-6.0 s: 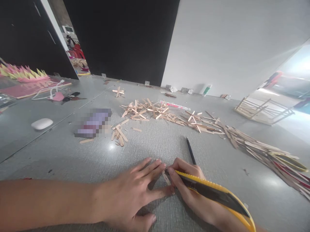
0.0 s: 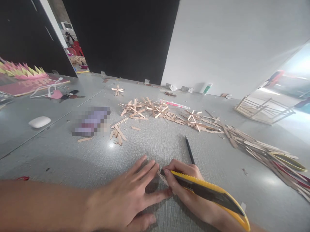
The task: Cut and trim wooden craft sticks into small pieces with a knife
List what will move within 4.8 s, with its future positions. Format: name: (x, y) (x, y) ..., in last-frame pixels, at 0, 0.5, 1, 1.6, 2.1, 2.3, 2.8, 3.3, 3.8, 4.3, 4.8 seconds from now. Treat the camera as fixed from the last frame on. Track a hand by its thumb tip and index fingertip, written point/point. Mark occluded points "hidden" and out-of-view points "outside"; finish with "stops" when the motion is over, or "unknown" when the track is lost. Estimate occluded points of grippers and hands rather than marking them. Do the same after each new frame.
yellow and black utility knife: (206, 191) (207, 190) (208, 197) (210, 201) (206, 187) (206, 186) (205, 185) (206, 198) (212, 198) (213, 197) (214, 192)
wooden craft stick with marked slot: (165, 181) (166, 183) (164, 182) (164, 182) (166, 184) (166, 184) (166, 183) (165, 183) (165, 183) (165, 183) (161, 187)
left hand: (154, 220)/(176, 189) (154, 222)/(177, 191) (156, 222)/(178, 189) (157, 223)/(177, 190) (151, 222)/(177, 190) (153, 223)/(178, 190) (158, 224)/(178, 190) (157, 223)/(176, 191) (156, 224)/(177, 189) (149, 222)/(177, 190) (147, 216)/(173, 200)
right hand: (164, 170)/(170, 184) (165, 169)/(173, 185) (165, 170)/(175, 186) (165, 171)/(177, 186) (166, 169)/(174, 182) (165, 169)/(173, 181) (165, 168)/(171, 180) (165, 171)/(172, 185) (166, 171)/(176, 188) (167, 172)/(177, 188) (169, 169)/(176, 184)

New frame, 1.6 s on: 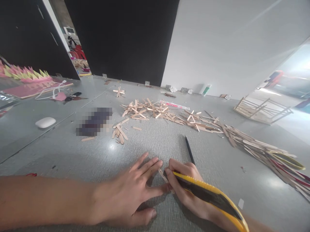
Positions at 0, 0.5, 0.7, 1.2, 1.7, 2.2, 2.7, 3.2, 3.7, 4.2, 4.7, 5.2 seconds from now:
yellow and black utility knife: (208, 195) (205, 182) (205, 182) (203, 180) (205, 192) (210, 192) (212, 191) (212, 187) (213, 188) (211, 189) (207, 196) (210, 197)
wooden craft stick with marked slot: (165, 179) (167, 180) (167, 180) (166, 179) (166, 179) (166, 179) (166, 179) (162, 183) (168, 185) stops
left hand: (158, 216)/(178, 185) (153, 215)/(177, 186) (155, 216)/(178, 185) (160, 217)/(178, 185) (158, 216)/(176, 186) (157, 217)/(178, 184) (151, 216)/(177, 185) (149, 210)/(173, 195) (155, 211)/(174, 189) (156, 211)/(174, 186) (158, 210)/(171, 182) (157, 207)/(172, 181)
right hand: (166, 167)/(177, 182) (166, 165)/(174, 178) (165, 165)/(173, 178) (165, 165)/(171, 176) (166, 167)/(173, 181) (167, 168)/(176, 183) (167, 168)/(177, 184) (169, 165)/(177, 180) (170, 168)/(176, 182) (169, 168)/(174, 182) (168, 169)/(176, 184) (168, 172)/(177, 186)

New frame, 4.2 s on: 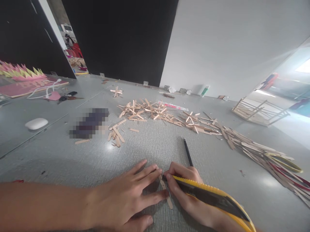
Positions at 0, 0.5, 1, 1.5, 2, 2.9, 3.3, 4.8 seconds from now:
yellow and black utility knife: (210, 197) (206, 205) (209, 206) (212, 203) (207, 200) (208, 198) (208, 199) (210, 201)
left hand: (152, 221)/(172, 193) (155, 219)/(168, 188) (154, 216)/(169, 187) (153, 214)/(170, 186) (153, 214)/(171, 185) (155, 216)/(169, 186) (155, 218)/(170, 186) (154, 215)/(169, 186)
right hand: (166, 174)/(172, 188) (165, 175)/(173, 191) (166, 177)/(175, 193) (167, 174)/(176, 192) (165, 175)/(171, 190) (164, 173)/(172, 190) (164, 173)/(172, 190) (165, 177)/(175, 196)

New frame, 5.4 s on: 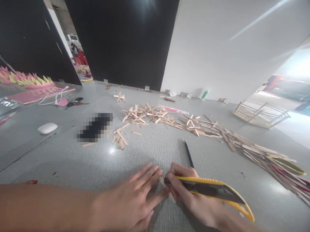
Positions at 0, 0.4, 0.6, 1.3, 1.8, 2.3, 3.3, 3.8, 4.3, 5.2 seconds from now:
yellow and black utility knife: (209, 190) (212, 193) (211, 192) (205, 190) (201, 194) (191, 204) (192, 203) (195, 202) (191, 203) (197, 202)
wooden craft stick with marked slot: (167, 188) (155, 194) (155, 179) (162, 174) (155, 184) (156, 190) (155, 188) stops
left hand: (156, 213)/(170, 186) (149, 183)/(152, 186) (147, 177)/(144, 182) (145, 168)/(149, 178) (150, 177)/(148, 185) (149, 181)/(148, 188) (149, 177)/(146, 185) (150, 177)/(143, 188) (151, 182)/(143, 188) (153, 182)/(144, 188)
right hand: (168, 172)/(177, 189) (172, 166)/(177, 181) (171, 167)/(176, 181) (170, 169)/(174, 181) (168, 175)/(169, 178) (160, 189)/(160, 194) (157, 188)/(158, 192) (158, 186)/(157, 190) (161, 185)/(159, 190) (160, 184)/(161, 190)

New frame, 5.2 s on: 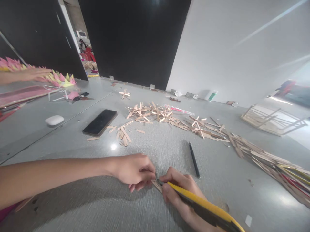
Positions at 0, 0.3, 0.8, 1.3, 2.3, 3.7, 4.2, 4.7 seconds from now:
yellow and black utility knife: (201, 206) (199, 205) (201, 202) (200, 207) (199, 207) (201, 199) stops
right hand: (163, 184)/(164, 190) (162, 183)/(162, 190) (159, 182)/(161, 190) (162, 187)/(168, 195) (163, 186)/(164, 195) (161, 181)/(160, 188) (162, 181)/(161, 188) (162, 180)/(162, 189)

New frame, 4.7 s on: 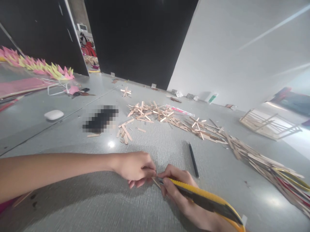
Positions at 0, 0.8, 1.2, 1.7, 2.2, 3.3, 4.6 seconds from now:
yellow and black utility knife: (203, 198) (206, 197) (205, 198) (204, 201) (203, 199) (201, 199) (198, 204)
wooden craft stick with marked slot: (157, 184) (166, 179) (154, 169) (155, 178) (159, 181) (158, 182) (159, 183)
left hand: (155, 179)/(145, 183) (170, 192)/(166, 186) (166, 167)/(159, 173) (161, 164)/(152, 169) (159, 168)/(151, 175) (160, 177)/(148, 180) (158, 175)/(149, 180)
right hand: (163, 179)/(163, 188) (176, 172)/(172, 171) (174, 172)/(171, 171) (168, 176)/(166, 178) (164, 178)/(163, 181) (163, 181)/(162, 185) (163, 180)/(164, 190)

